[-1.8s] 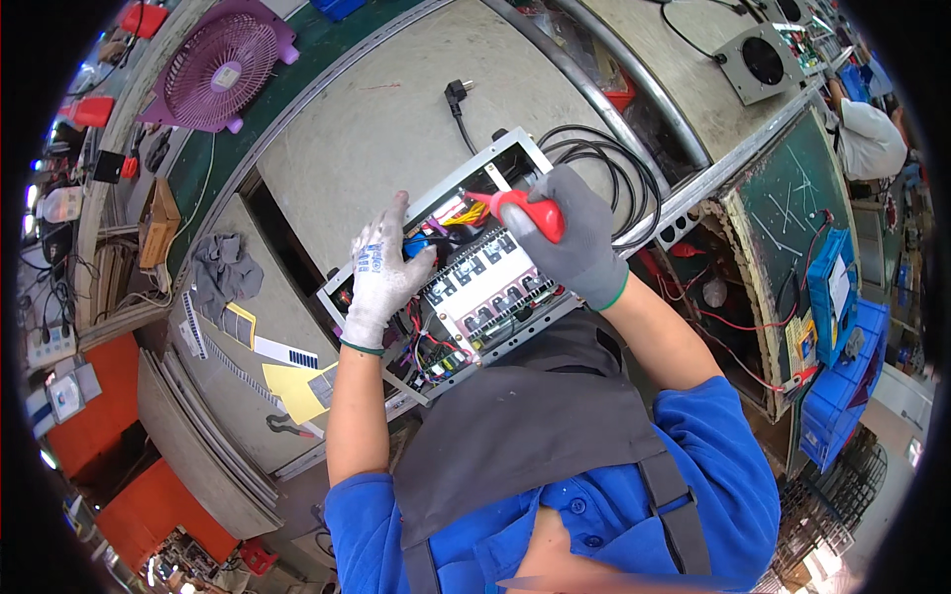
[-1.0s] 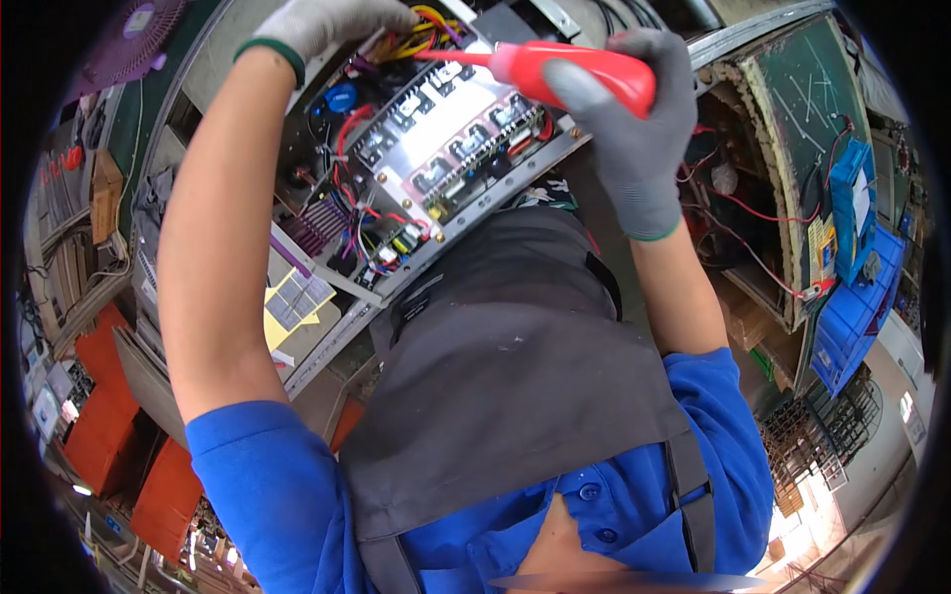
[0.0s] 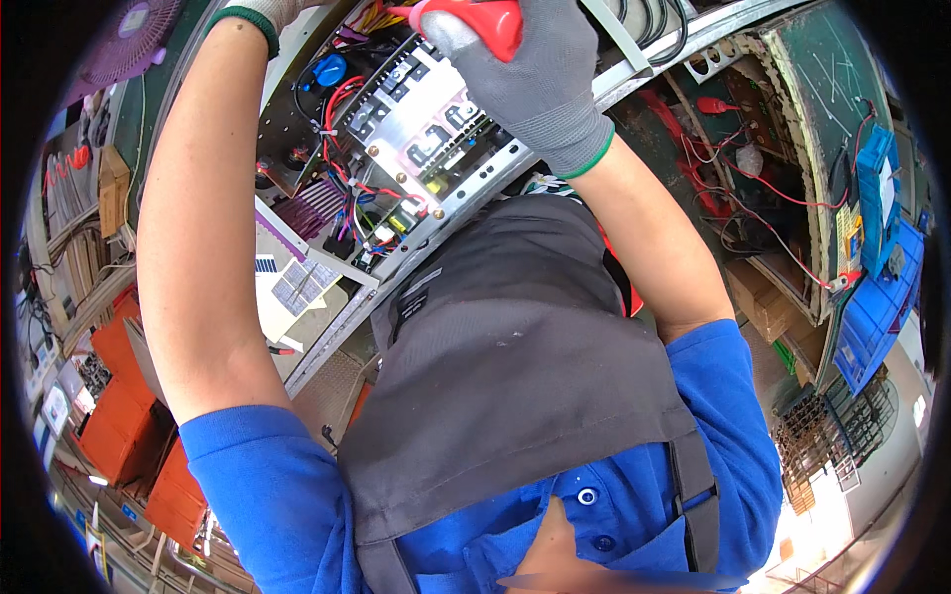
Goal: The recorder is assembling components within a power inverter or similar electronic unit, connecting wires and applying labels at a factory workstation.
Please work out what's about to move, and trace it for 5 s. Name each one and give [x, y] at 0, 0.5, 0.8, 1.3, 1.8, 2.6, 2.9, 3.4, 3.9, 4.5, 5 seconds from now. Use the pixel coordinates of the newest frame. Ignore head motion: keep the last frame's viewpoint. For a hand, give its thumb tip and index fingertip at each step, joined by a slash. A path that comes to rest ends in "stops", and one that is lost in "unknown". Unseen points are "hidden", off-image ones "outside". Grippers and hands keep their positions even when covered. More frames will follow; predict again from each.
red squeeze bottle with long nozzle: [473, 21] [541, 28] [426, 265] [402, 284] [454, 240] [453, 239] [484, 222] [471, 234] [443, 281] [737, 60] [735, 2]
open metal-frame power inverter with cord: [416, 131] [398, 124] [328, 143] [328, 143] [328, 143] [328, 143] [328, 143] [328, 143] [363, 128] [375, 77] outside
left hand: outside [286, 34]/[265, 25] [227, 222]/[204, 223] [249, 235]/[223, 238] [385, 267]/[351, 215] [407, 263]/[376, 222] [410, 253]/[380, 220] [409, 230]/[391, 212] [429, 222]/[411, 206] [428, 251]/[406, 235] [165, 67]/[150, 65]
right hand: [435, 14]/outside [554, 7]/outside [430, 298]/[448, 260] [408, 312]/[411, 284] [460, 261]/[487, 219] [454, 254]/[479, 218] [487, 247]/[518, 201] [475, 252]/[493, 227] [446, 307]/[436, 295] [773, 49]/[750, 45] [782, 2]/outside

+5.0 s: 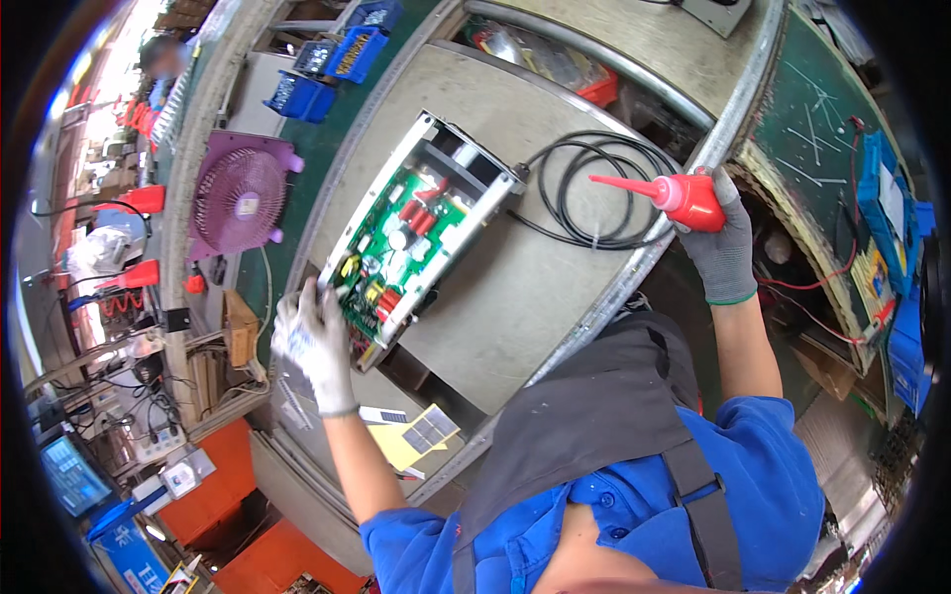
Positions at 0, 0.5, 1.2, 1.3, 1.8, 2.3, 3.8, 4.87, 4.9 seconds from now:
red squeeze bottle with long nozzle: [687, 200] [490, 93] [455, 86] [460, 84] [489, 159] [487, 140] [375, 122] [310, 171] [309, 175]
open metal-frame power inverter with cord: [416, 238] [390, 170] [394, 161] [397, 176] [401, 203] [386, 186] [326, 198] [358, 148] [359, 147]
left hand: [329, 291]/[312, 283] [458, 214]/[407, 159] [467, 213]/[410, 163] [472, 221]/[407, 168] [456, 219]/[412, 166] [400, 257]/[333, 217] [344, 238]/[322, 223] [303, 161]/[311, 150] [301, 161]/[310, 149]
right hand: [721, 174]/[704, 169] [481, 87]/[508, 71] [438, 88]/[455, 72] [438, 88]/[458, 64] [464, 167]/[492, 147] [477, 105]/[489, 102] [358, 84]/[376, 83] [306, 175]/[316, 152] [306, 183]/[317, 159]

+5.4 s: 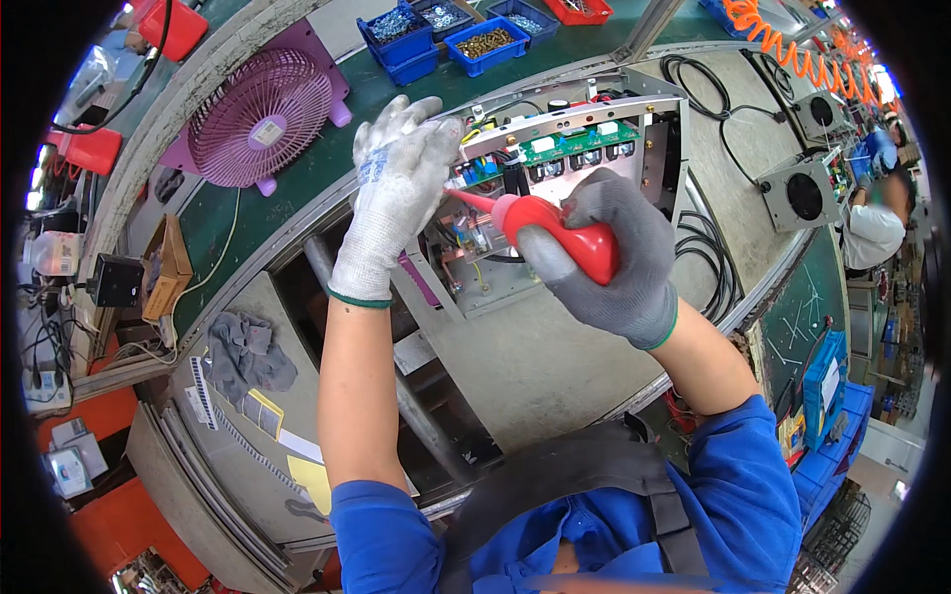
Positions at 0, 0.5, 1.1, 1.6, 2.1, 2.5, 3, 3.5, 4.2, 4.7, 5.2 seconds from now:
red squeeze bottle with long nozzle: [553, 233] [570, 221] [504, 226] [501, 245] [558, 258] [484, 275] [423, 275] [432, 270] [455, 275] [535, 243] [575, 269]
open metal-frame power inverter with cord: [542, 200] [542, 200] [533, 203] [531, 209] [532, 209] [523, 217] [509, 191] [508, 190] [497, 201] [505, 219] [502, 221]
left hand: [454, 132]/[454, 125] [449, 130]/[454, 124] [444, 143]/[454, 106] [439, 143]/[456, 101] [436, 127]/[459, 95] [476, 92]/[485, 107] [501, 75]/[520, 63] [492, 76]/[511, 64] [476, 84]/[489, 101] [436, 94]/[448, 111] [425, 86]/[448, 112]
right hand: [526, 235]/[570, 220] [543, 218]/[588, 211] [482, 219]/[525, 212] [472, 240]/[510, 223] [545, 250]/[579, 237] [468, 270]/[485, 256] [410, 271]/[412, 255] [419, 266]/[422, 252] [439, 268]/[446, 253] [521, 230]/[562, 216] [558, 260]/[590, 252]

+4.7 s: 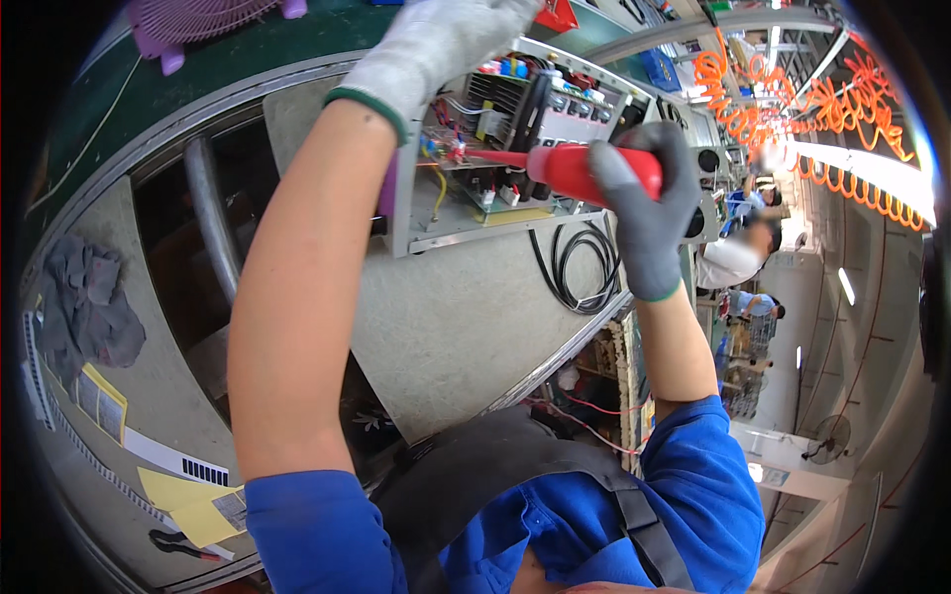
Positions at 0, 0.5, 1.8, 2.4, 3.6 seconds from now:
red squeeze bottle with long nozzle: [591, 171] [578, 214] [525, 184] [540, 191] [581, 203]
right hand: [592, 152]/[626, 155] [564, 202]/[593, 202] [498, 175]/[525, 162] [512, 184]/[543, 172] [560, 188]/[592, 183]

